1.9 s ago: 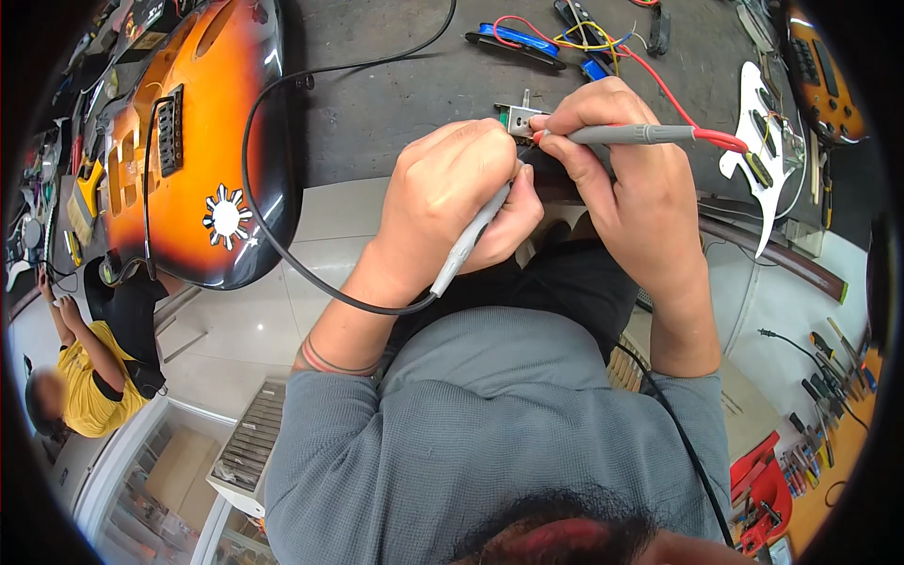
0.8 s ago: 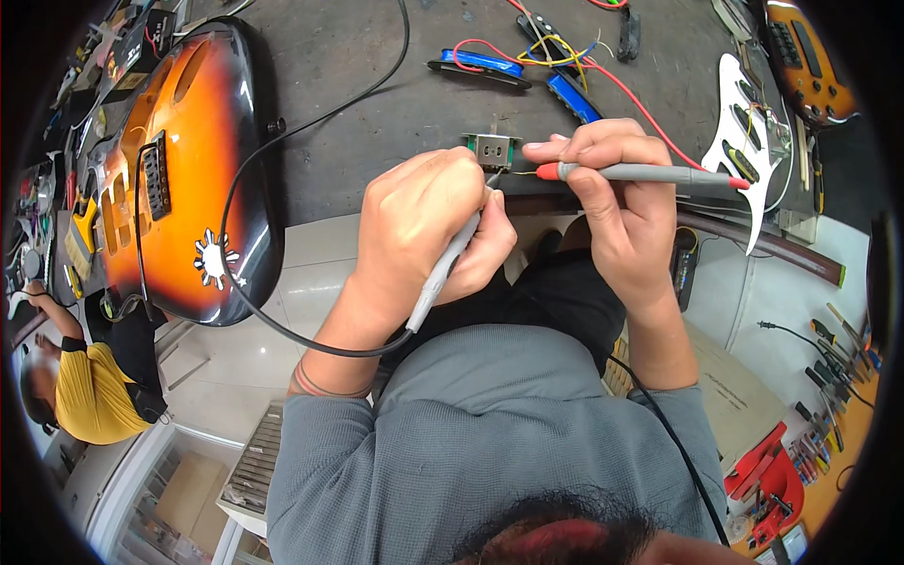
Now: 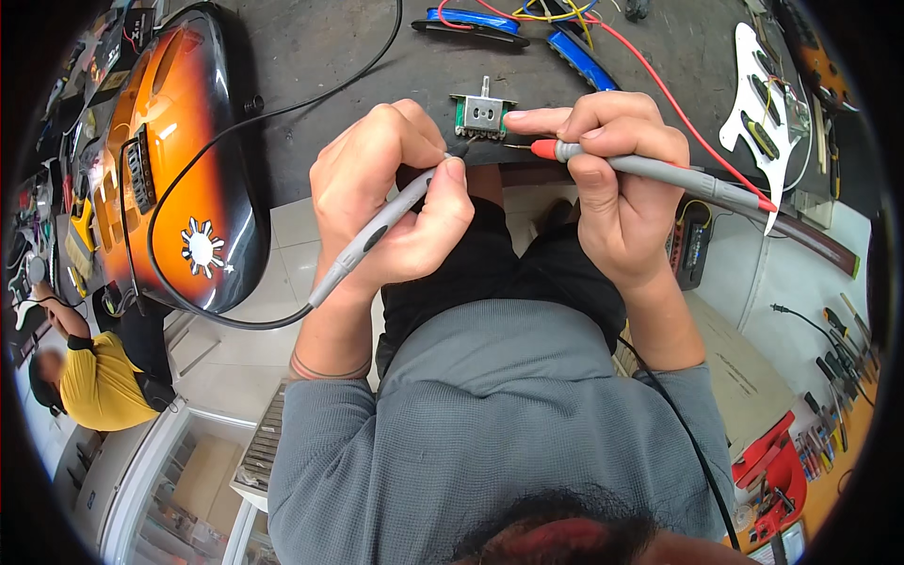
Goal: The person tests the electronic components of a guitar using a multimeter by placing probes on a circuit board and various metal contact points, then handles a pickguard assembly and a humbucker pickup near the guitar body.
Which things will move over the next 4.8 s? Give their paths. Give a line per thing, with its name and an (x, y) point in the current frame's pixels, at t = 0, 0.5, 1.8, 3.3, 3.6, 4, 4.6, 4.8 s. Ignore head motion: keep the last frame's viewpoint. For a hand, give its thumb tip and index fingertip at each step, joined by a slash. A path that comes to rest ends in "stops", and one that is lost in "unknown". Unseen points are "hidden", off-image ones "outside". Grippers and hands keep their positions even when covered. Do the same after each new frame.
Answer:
grey multimeter probe with red lead: (650, 168) (641, 166) (637, 163) (636, 178) (629, 179) (626, 177) (479, 97) (481, 97)
grey multimeter probe with black lead: (381, 225) (390, 227) (414, 237) (419, 227) (416, 231) (417, 232) (412, 223) (412, 223)
left hand: (448, 168)/(419, 169) (454, 154)/(432, 163) (456, 172)/(442, 175) (456, 166)/(434, 177) stops
right hand: (570, 167)/(587, 126) (550, 163)/(566, 123) (532, 154)/(558, 125) (530, 161)/(556, 138) (527, 160)/(551, 138) (534, 150)/(554, 131) (527, 108)/(499, 84) (526, 105)/(504, 88)

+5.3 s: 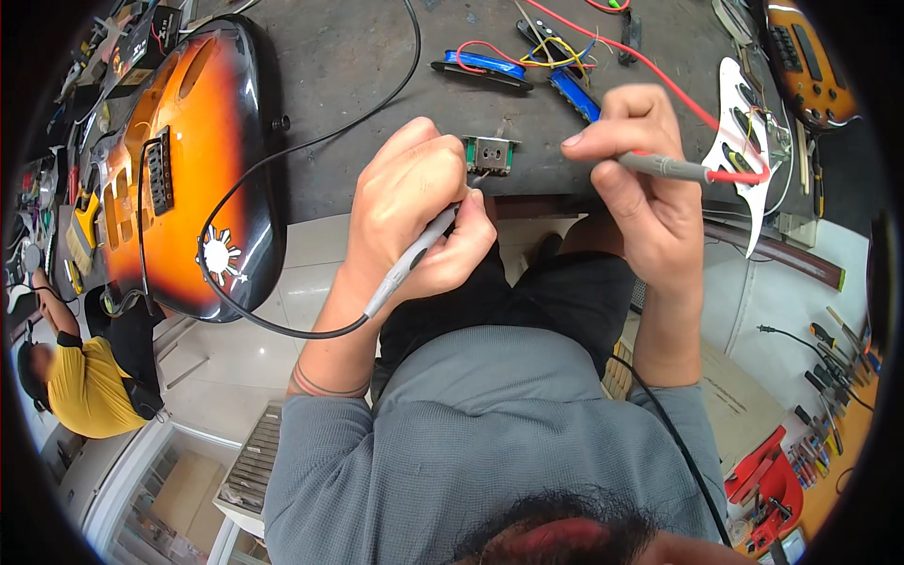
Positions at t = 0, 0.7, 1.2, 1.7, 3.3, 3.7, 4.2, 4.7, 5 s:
grey multimeter probe with red lead: (653, 165) (581, 235) (578, 237) (568, 247) (569, 253) (583, 244) (587, 241) (581, 242) (580, 237)
right hand: (580, 172)/(565, 147) (514, 225)/(536, 198) (512, 225)/(532, 199) (511, 224)/(523, 202) (514, 230)/(527, 206) (520, 227)/(540, 204) (520, 224)/(542, 199) stops

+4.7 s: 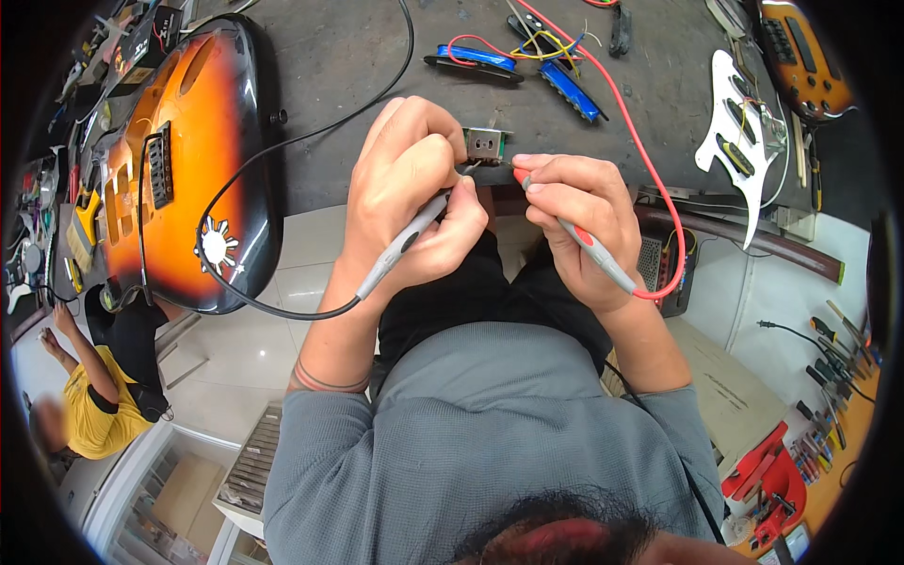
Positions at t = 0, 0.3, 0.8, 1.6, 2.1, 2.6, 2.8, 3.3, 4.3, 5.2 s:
grey multimeter probe with red lead: (575, 230) (574, 225) (576, 226) (500, 122) (506, 121) (635, 165) (612, 189) (583, 221) (585, 227) (579, 233)
right hand: (513, 212)/(530, 190) (513, 209)/(529, 187) (514, 208)/(531, 187) (520, 135)/(509, 112) (520, 132)/(516, 108) (629, 155)/(589, 143) (569, 186)/(564, 161) (526, 223)/(536, 182) (533, 227)/(543, 191) (522, 221)/(534, 189)

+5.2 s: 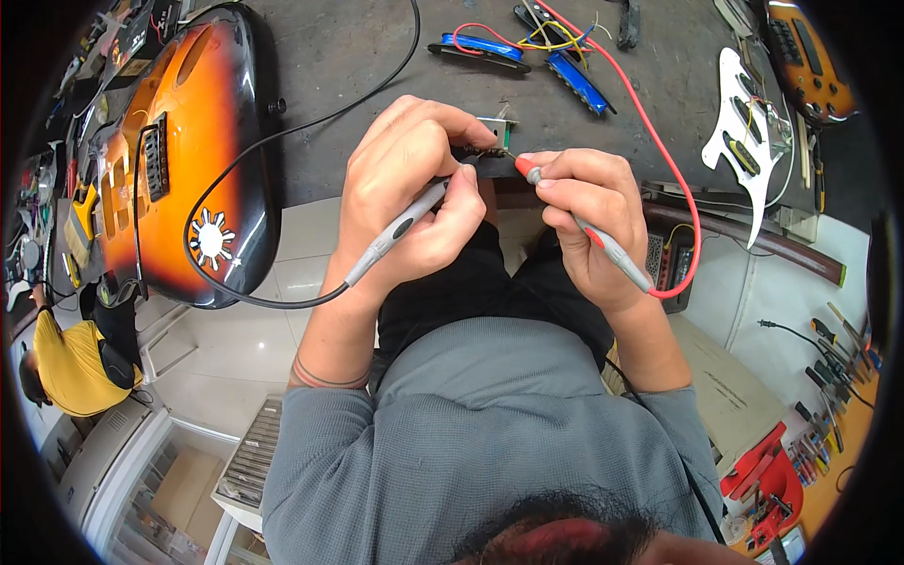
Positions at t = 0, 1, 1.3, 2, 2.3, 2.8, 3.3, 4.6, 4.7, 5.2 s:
grey multimeter probe with red lead: (585, 227) (594, 220) (590, 222) (656, 185) (619, 106) (588, 203) (581, 206) (565, 220) stops
grey multimeter probe with black lead: (403, 223) (400, 221) (401, 221) (407, 235) (406, 232) (381, 227) (379, 224) (376, 212) (359, 212) (371, 217)
left hand: (458, 171)/(442, 176) (457, 168)/(442, 175) (457, 168)/(441, 176) (463, 178)/(438, 184) (463, 181)/(439, 184) (445, 175)/(418, 175) (444, 172)/(418, 175) (448, 169)/(421, 176) (440, 169)/(413, 176) (436, 168)/(410, 178)
right hand: (526, 215)/(539, 182) (536, 211)/(551, 178) (532, 209)/(549, 180) (591, 175)/(584, 164) (580, 109)/(561, 125) (512, 193)/(534, 167) (506, 191)/(528, 169) (507, 192)/(524, 184) stops

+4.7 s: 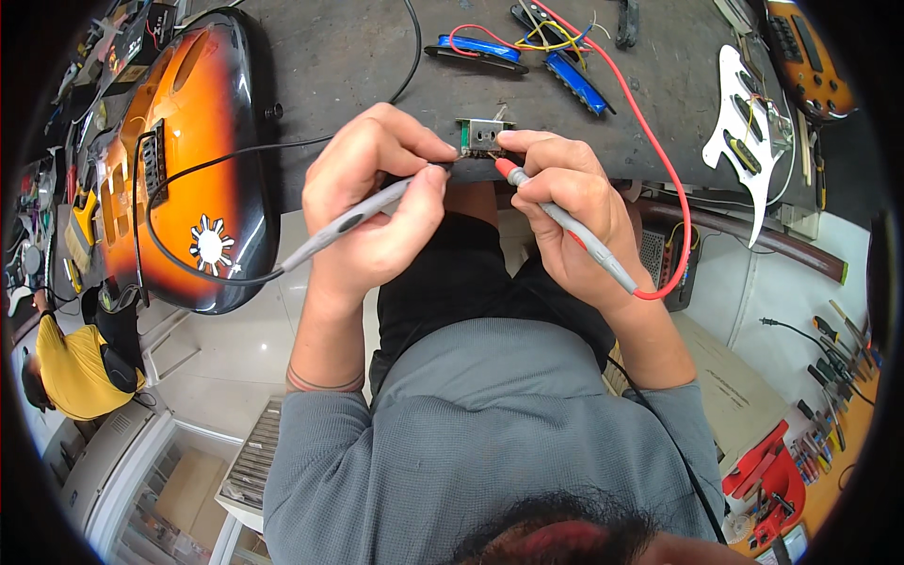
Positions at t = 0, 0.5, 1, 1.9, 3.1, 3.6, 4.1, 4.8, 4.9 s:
grey multimeter probe with black lead: (357, 216) (369, 221) (371, 221) (376, 222) (460, 133) (460, 137) (303, 192) (365, 220) (365, 220)
left hand: (438, 171)/(411, 179) (434, 171)/(408, 181) (436, 171)/(408, 180) (441, 172)/(415, 180) (441, 125)/(506, 103) (427, 125)/(500, 107) (382, 145)/(405, 140) (443, 177)/(409, 175) (442, 177)/(409, 175)

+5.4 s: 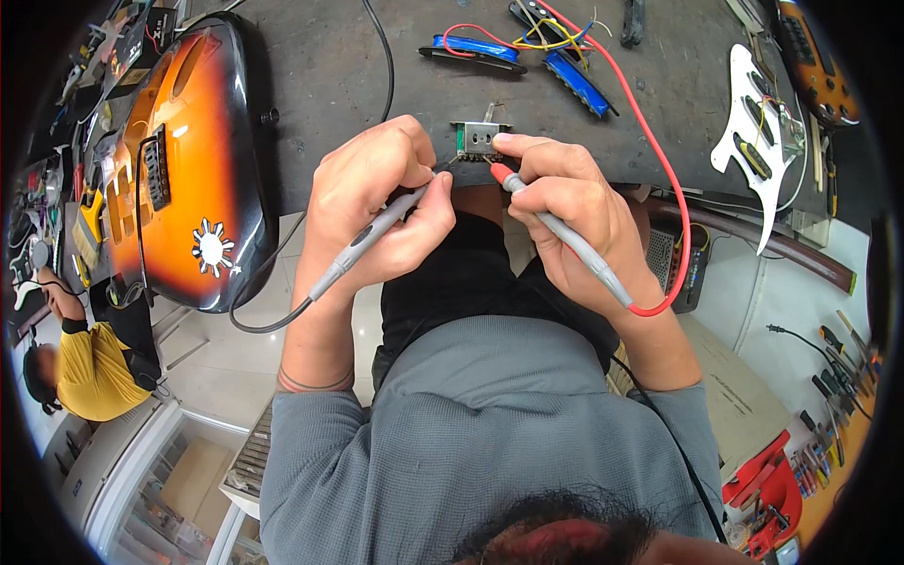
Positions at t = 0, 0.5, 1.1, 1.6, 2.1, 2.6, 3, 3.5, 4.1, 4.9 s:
grey multimeter probe with black lead: (373, 233) (382, 239) (371, 236) (367, 234) (384, 233) (421, 177) (417, 170) (348, 221) (362, 223) (361, 218)
left hand: (438, 185)/(409, 184) (440, 187)/(411, 186) (434, 185)/(405, 185) (435, 182)/(405, 183) (448, 183)/(419, 186) (457, 143)/(488, 125) (450, 145)/(481, 120) (420, 174)/(419, 155) (436, 179)/(413, 178) (437, 178)/(414, 176)

